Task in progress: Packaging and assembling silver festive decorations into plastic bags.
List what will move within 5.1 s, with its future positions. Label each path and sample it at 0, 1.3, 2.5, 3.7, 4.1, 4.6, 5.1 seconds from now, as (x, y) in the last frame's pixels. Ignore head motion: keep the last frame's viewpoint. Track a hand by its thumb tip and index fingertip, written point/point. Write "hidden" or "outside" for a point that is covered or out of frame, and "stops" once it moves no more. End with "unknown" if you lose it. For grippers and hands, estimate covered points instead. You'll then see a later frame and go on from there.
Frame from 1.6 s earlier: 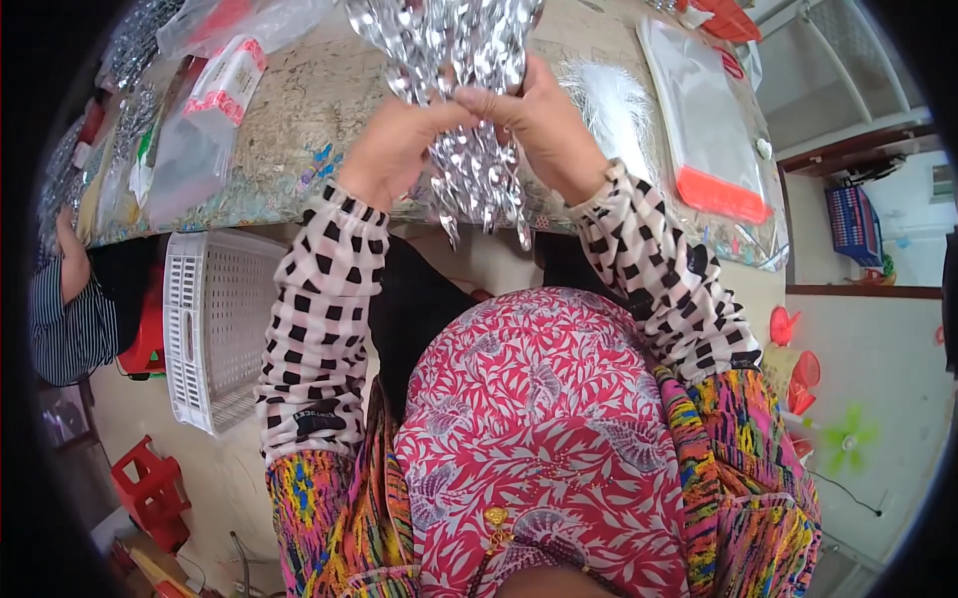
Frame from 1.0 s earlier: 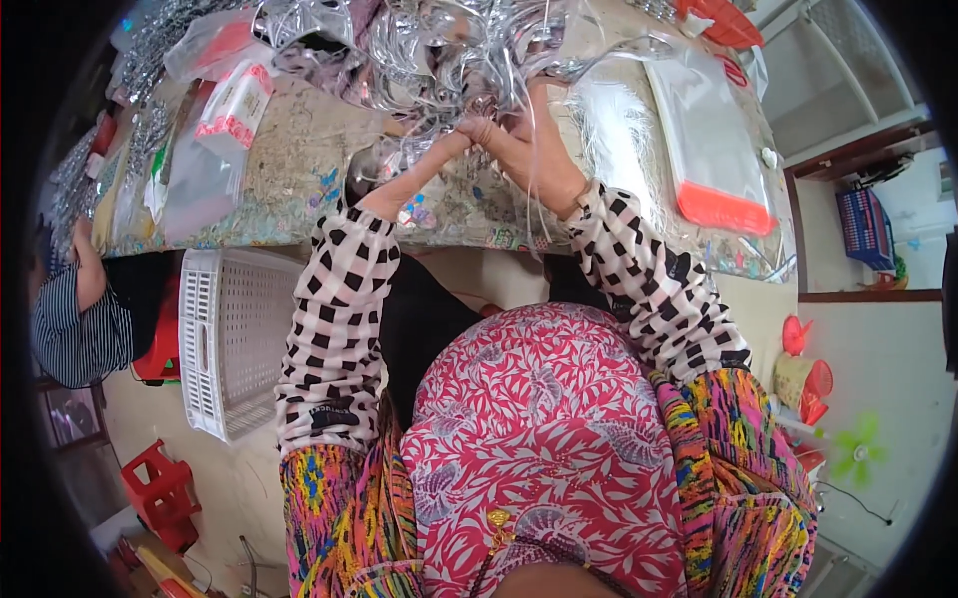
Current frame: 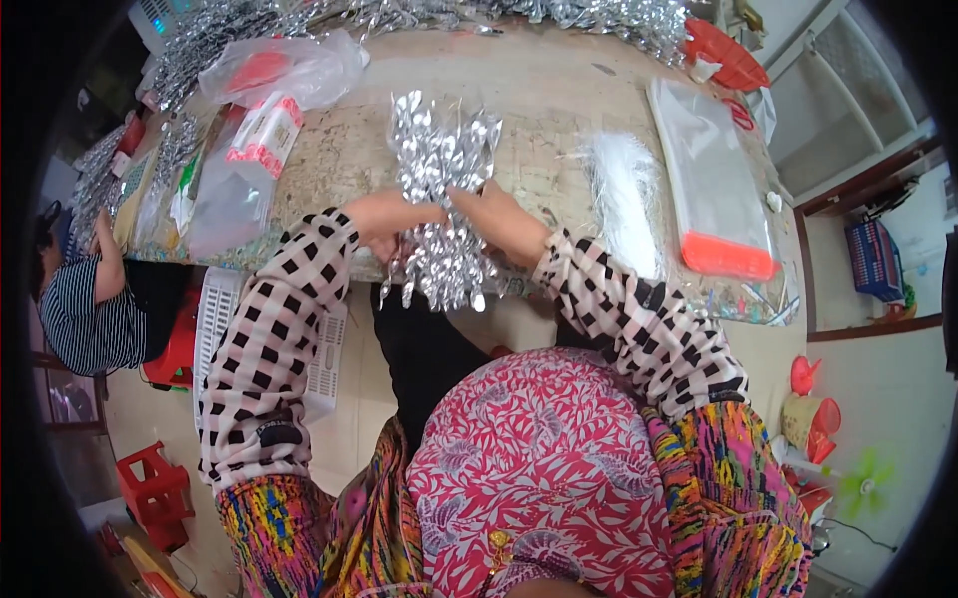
silver spiral strip with punched end: hidden hidden (542, 22) (653, 371) (641, 356) (643, 317) (665, 285)
left hand: (446, 215)/(427, 232) (377, 126)/(367, 151) (379, 145)/(365, 173) (662, 373)/(648, 373) (644, 353)/(640, 351) (659, 318)/(651, 323) (691, 301)/(670, 299)
right hand: (453, 189)/(465, 186) (524, 18)/(524, 27) (551, 60)/(544, 70) (683, 367)/(673, 373) (690, 290)/(687, 287) (682, 277)/(682, 275) (701, 270)/(697, 273)

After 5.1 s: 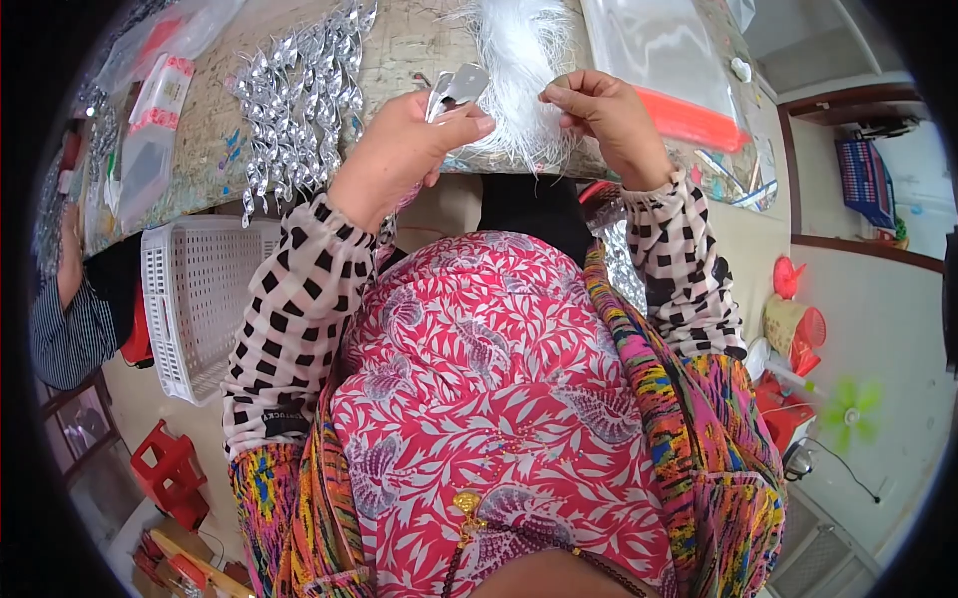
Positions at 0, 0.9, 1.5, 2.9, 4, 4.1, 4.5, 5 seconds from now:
silver spiral strip with punched end: (446, 105) (487, 90) (473, 90) (421, 122) (389, 122) (385, 125) (312, 142) (331, 154)
thin white string: (542, 97) (534, 79) (537, 83) (465, 144) (441, 165) (435, 166) (412, 170) (379, 177)
left hand: (491, 118)/(474, 126) (528, 112)/(514, 112) (509, 116)/(497, 113) (452, 148)/(443, 150) (427, 147)/(419, 148) (424, 150)/(419, 149) (363, 167)/(361, 168) (369, 183)/(364, 182)
right hand: (551, 87)/(551, 94) (533, 82)/(536, 65) (538, 85)/(539, 69) (481, 144)/(476, 155) (464, 185)/(451, 177) (489, 144)/(477, 120) (495, 102)/(484, 73) (395, 180)/(386, 161)

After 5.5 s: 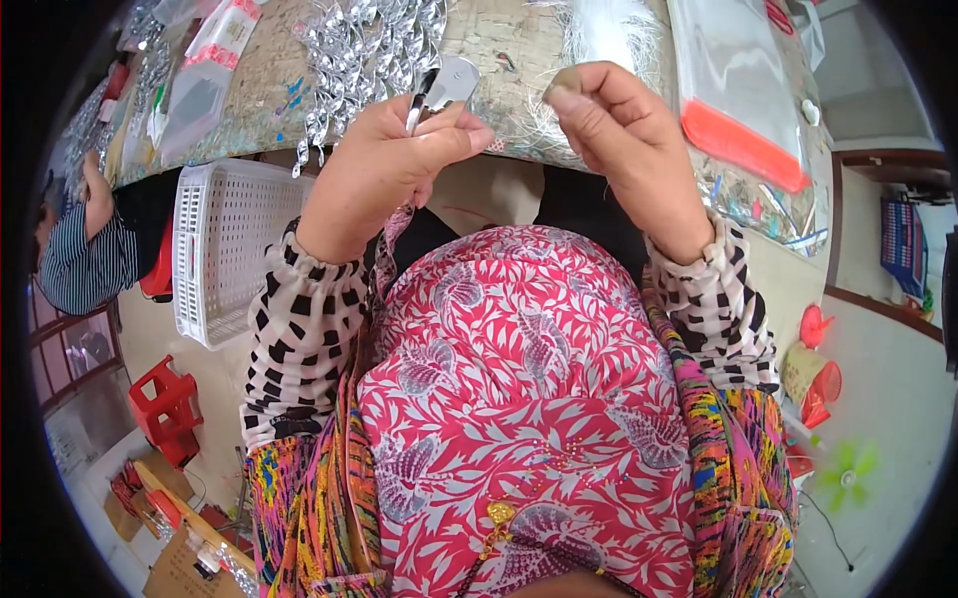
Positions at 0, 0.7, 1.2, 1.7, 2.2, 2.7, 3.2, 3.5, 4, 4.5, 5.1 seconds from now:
silver spiral strip with punched end: (437, 96) (484, 139) (495, 83) (494, 85) (509, 77) (522, 69) (533, 73) (538, 79) (541, 85) (542, 103) (555, 121)
thin white string: (545, 102) (537, 71) (558, 35) (565, 94) (574, 86) (586, 94) (592, 93) (590, 94) (589, 85) (605, 107) (618, 110)
left hand: (483, 133)/(463, 137) (491, 84)/(524, 119) (537, 91)/(539, 83) (520, 89)/(526, 77) (533, 89)/(536, 69) (544, 91)/(549, 67) (553, 100)/(565, 77) (560, 106)/(572, 81) (562, 112)/(579, 80) (564, 132)/(585, 99) (575, 145)/(588, 121)
right hand: (545, 113)/(533, 104) (566, 85)/(560, 82) (577, 52)/(574, 42) (572, 97)/(567, 87) (578, 82)/(573, 79) (584, 69)/(595, 42) (596, 80)/(617, 38) (592, 83)/(611, 38) (599, 89)/(593, 52) (640, 58)/(587, 93) (648, 70)/(625, 78)

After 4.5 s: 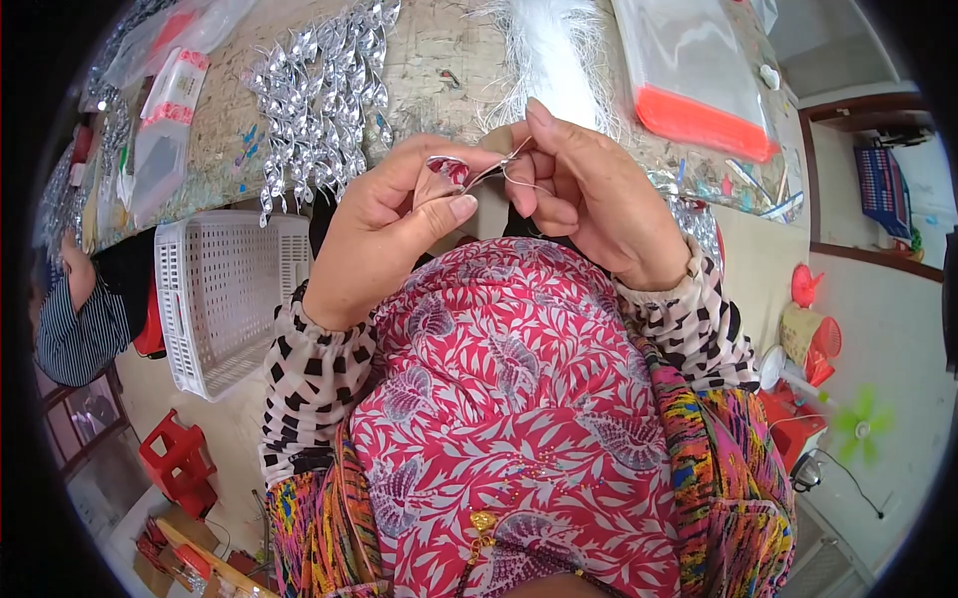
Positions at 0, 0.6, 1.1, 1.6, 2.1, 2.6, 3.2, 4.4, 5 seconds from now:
silver spiral strip with punched end: (446, 176) (471, 180) (475, 190) (468, 205) (480, 209) (466, 202) (463, 197) (475, 225) (452, 193)
thin white string: (510, 164) (537, 152) (516, 194) (509, 207) (512, 229) (525, 225) (498, 191) (500, 242) (502, 188)
left hand: (471, 202)/(489, 160) (491, 203)/(507, 170) (483, 207)/(505, 179) (470, 220)/(488, 197) (507, 228)/(509, 233) (498, 224)/(494, 228) (491, 214)/(493, 209) (493, 245)/(490, 248) (485, 214)/(482, 210)
right hand: (540, 105)/(494, 150) (562, 105)/(542, 114) (546, 161)/(552, 101) (526, 218)/(515, 199) (515, 237)/(507, 227) (563, 242)/(547, 258) (532, 238)/(509, 227) (497, 272)/(481, 239) (527, 165)/(539, 119)

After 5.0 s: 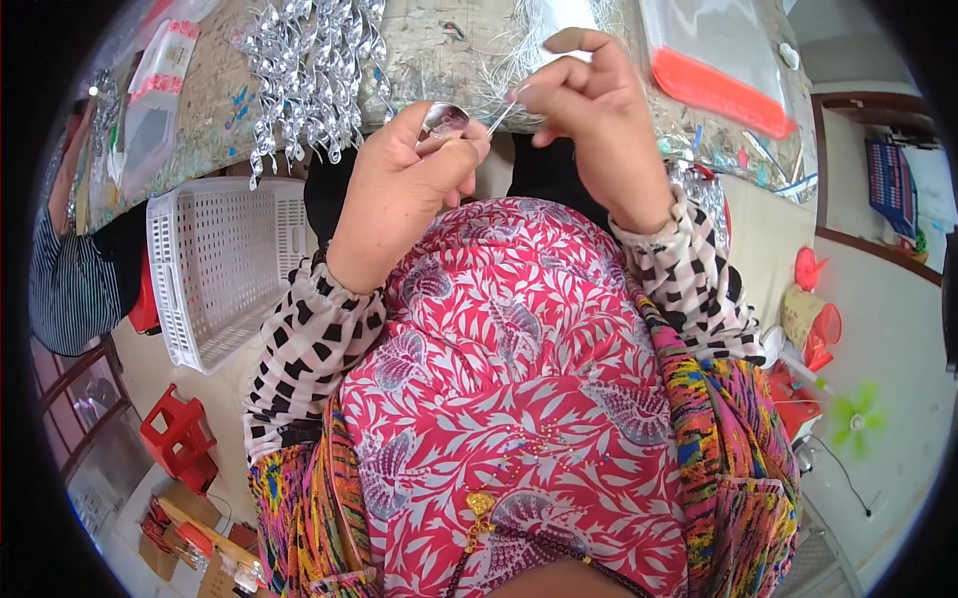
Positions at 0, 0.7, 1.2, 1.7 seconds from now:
silver spiral strip with punched end: (443, 124) (457, 147) (459, 159) (460, 161)
thin white string: (501, 118) (481, 144) (487, 157) (514, 130)
left hand: (480, 146)/(478, 143) (479, 161)/(480, 166) (481, 173)/(472, 186) (489, 180)/(481, 197)
right hand: (530, 93)/(543, 46) (491, 141)/(502, 90) (502, 152)/(509, 105) (542, 89)/(546, 61)

